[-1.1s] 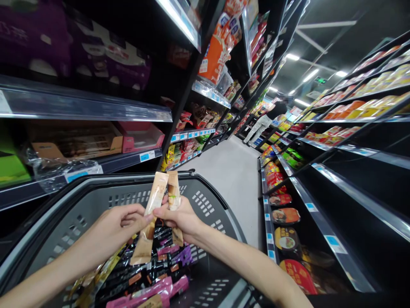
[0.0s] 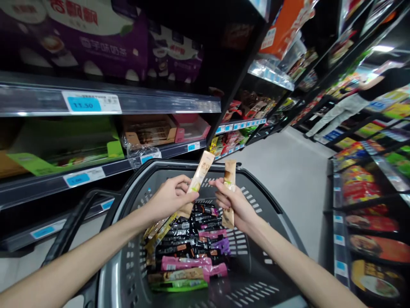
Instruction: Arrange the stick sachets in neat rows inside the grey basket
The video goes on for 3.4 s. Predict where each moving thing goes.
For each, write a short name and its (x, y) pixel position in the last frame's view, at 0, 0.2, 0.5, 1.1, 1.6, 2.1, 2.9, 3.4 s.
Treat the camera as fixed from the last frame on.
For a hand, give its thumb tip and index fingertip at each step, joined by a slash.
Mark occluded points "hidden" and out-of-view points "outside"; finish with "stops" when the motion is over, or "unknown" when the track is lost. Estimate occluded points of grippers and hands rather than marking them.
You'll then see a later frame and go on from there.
beige stick sachet: (197, 182) (197, 181) (194, 180) (186, 174) (181, 166) (188, 170) (169, 118) hidden
beige stick sachet: (229, 193) (227, 194) (227, 200) (216, 188) (206, 185) (204, 211) (217, 201) (223, 185)
left hand: (202, 196)/(196, 190) (201, 197)/(194, 190) (200, 193)/(193, 188) (200, 180)/(190, 181) (196, 186)/(187, 173) (200, 185)/(193, 181) (168, 122)/(168, 119) (182, 142)/(181, 137)
right hand: (216, 182)/(217, 183) (224, 175)/(216, 182) (223, 174)/(210, 185) (220, 183)/(219, 181) (225, 180)/(226, 175) (201, 214)/(200, 208) (217, 203)/(219, 208) (223, 184)/(220, 184)

